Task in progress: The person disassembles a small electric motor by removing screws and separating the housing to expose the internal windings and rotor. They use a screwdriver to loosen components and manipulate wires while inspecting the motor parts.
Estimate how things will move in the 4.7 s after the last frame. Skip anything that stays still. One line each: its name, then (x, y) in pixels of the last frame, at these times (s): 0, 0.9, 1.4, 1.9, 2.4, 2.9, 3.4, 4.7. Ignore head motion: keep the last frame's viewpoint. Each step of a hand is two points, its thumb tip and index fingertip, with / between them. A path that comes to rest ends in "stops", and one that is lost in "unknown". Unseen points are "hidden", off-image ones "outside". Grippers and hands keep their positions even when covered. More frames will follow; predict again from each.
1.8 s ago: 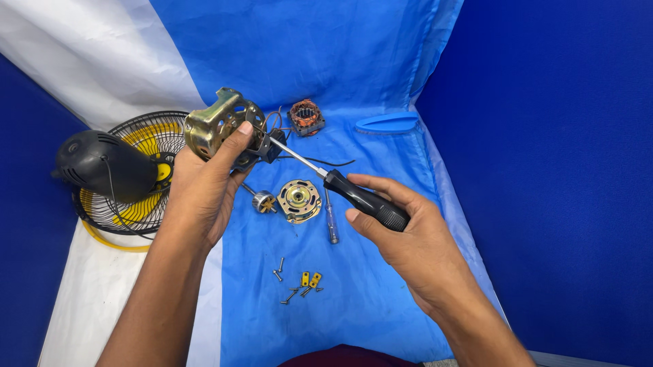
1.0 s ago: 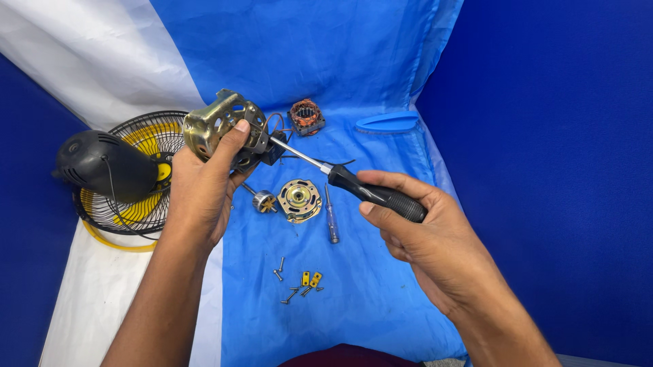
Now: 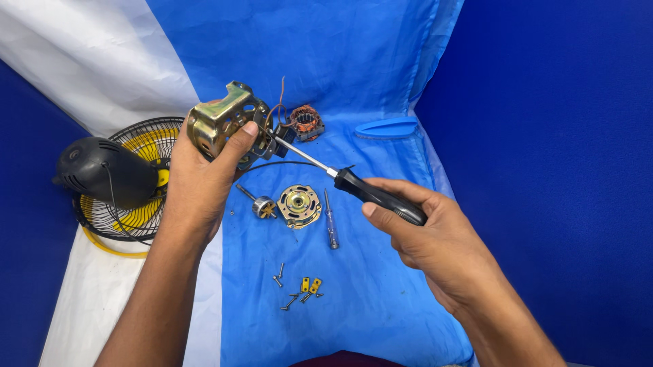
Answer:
brass motor housing with capacitor and wires: (232, 124) (221, 119) (219, 114) (216, 112) (210, 114) (202, 117) (221, 117) (251, 127)
black-handled screwdriver: (354, 183) (348, 184) (344, 182) (344, 180) (337, 183) (364, 208) (348, 222) (345, 224)
left hand: (251, 128)/(237, 109) (239, 119)/(236, 106) (241, 116)/(235, 104) (238, 114)/(236, 103) (231, 116)/(227, 103) (219, 118)/(219, 106) (240, 119)/(240, 105) (279, 141)/(279, 127)
right hand: (368, 207)/(364, 196) (371, 199)/(359, 209) (368, 196)/(360, 215) (357, 208)/(353, 195) (360, 213)/(354, 210) (364, 224)/(370, 215) (348, 217)/(358, 197) (297, 136)/(292, 143)

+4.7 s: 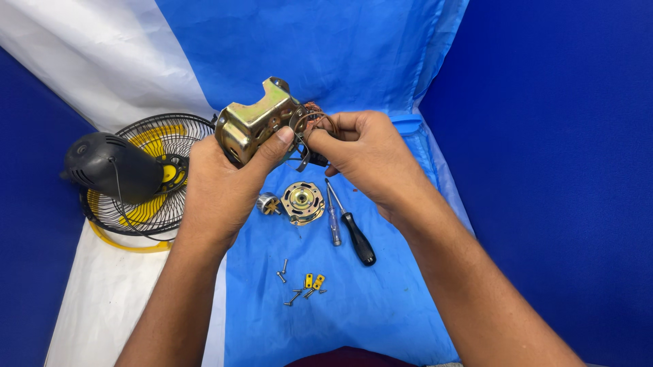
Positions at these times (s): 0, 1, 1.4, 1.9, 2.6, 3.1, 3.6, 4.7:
brass motor housing with capacitor and wires: (259, 122) (278, 123) (258, 115) (263, 112) (278, 123) (282, 130) (275, 121) (284, 126)
left hand: (287, 137)/(286, 123) (293, 128)/(302, 120) (280, 117)/(282, 102) (291, 124)/(291, 107) (297, 123)/(305, 112) (290, 119)/(305, 116) (284, 112)/(296, 107) (307, 129)/(309, 125)
right hand: (305, 133)/(299, 139) (321, 149)/(318, 125) (321, 120)/(330, 94) (316, 122)/(309, 122) (324, 144)/(330, 117) (319, 151)/(333, 99) (332, 124)/(344, 88) (327, 137)/(334, 126)

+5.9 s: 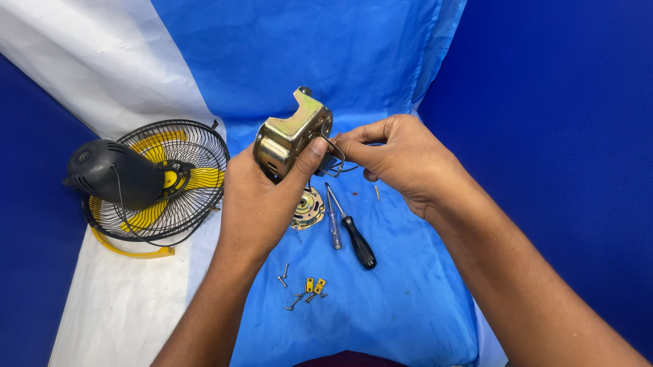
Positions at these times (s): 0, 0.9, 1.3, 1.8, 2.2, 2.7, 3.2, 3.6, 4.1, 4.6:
brass motor housing with capacitor and wires: (294, 135) (319, 170) (316, 183) (317, 169) (318, 168) (315, 164) (314, 169) (317, 165) (308, 166) (296, 162)
left hand: (321, 144)/(315, 138) (312, 154)/(319, 151) (311, 170)/(323, 175) (323, 177)/(323, 162) (321, 174)/(322, 161) (314, 167)/(321, 160) (319, 157)/(323, 163) (295, 154)/(315, 158) (304, 158)/(315, 160) (287, 148)/(304, 152)
right hand: (334, 142)/(332, 152) (346, 164)/(345, 151) (339, 172)/(338, 160) (342, 162)/(341, 149) (342, 163)/(340, 148) (342, 162)/(336, 146) (333, 159)/(335, 144) (337, 152)/(337, 141) (332, 155)/(334, 138) (335, 142)/(306, 153)

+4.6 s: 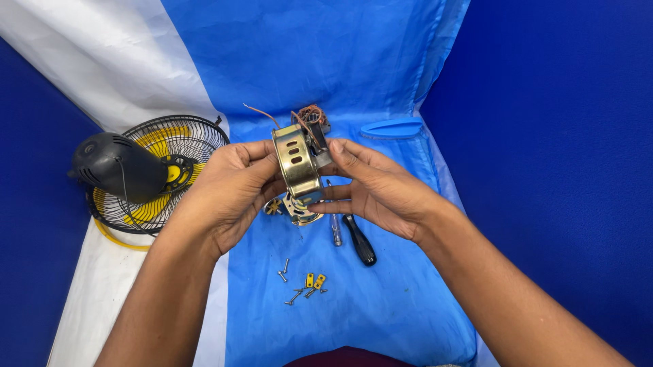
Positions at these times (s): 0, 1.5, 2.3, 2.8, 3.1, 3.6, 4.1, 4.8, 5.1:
brass motor housing with capacitor and wires: (298, 161) (280, 145) (276, 144) (285, 155) (278, 154) (285, 156) (300, 175) (304, 193) (305, 193)
left hand: (289, 146)/(305, 150) (277, 134)/(282, 120) (276, 141)/(277, 118) (280, 146)/(292, 143) (268, 139)/(281, 138) (278, 139)/(292, 143) (294, 156)/(306, 161) (298, 171)/(309, 173) (287, 164)/(307, 180)
right hand: (337, 141)/(307, 151) (317, 125)/(303, 139) (318, 125)/(304, 136) (314, 139)/(315, 117) (309, 141)/(308, 130) (313, 149)/(313, 136) (320, 169)/(321, 151) (326, 182)/(327, 170) (329, 184)/(328, 172)

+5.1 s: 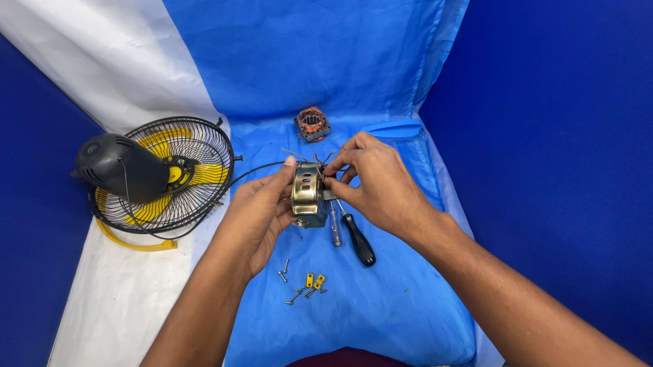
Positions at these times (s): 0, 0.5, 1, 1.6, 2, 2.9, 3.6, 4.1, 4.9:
brass motor housing with capacitor and wires: (308, 193) (306, 182) (308, 180) (312, 185) (314, 181) (308, 176) (307, 192) (309, 178) (308, 171)
left hand: (291, 163)/(310, 179) (304, 174)/(309, 168) (308, 175)/(312, 167) (310, 179)/(315, 171) (287, 162)/(309, 165) (280, 150)/(306, 158) (311, 165)/(319, 172) (316, 164)/(319, 161) (309, 160)/(315, 151)
right hand: (331, 184)/(331, 172) (329, 179)/(331, 165) (329, 177)/(332, 169) (336, 183)/(336, 173) (334, 173)/(336, 162) (331, 165)/(335, 158) (332, 182)/(333, 168) (338, 172)/(340, 162) (334, 166)/(338, 152)

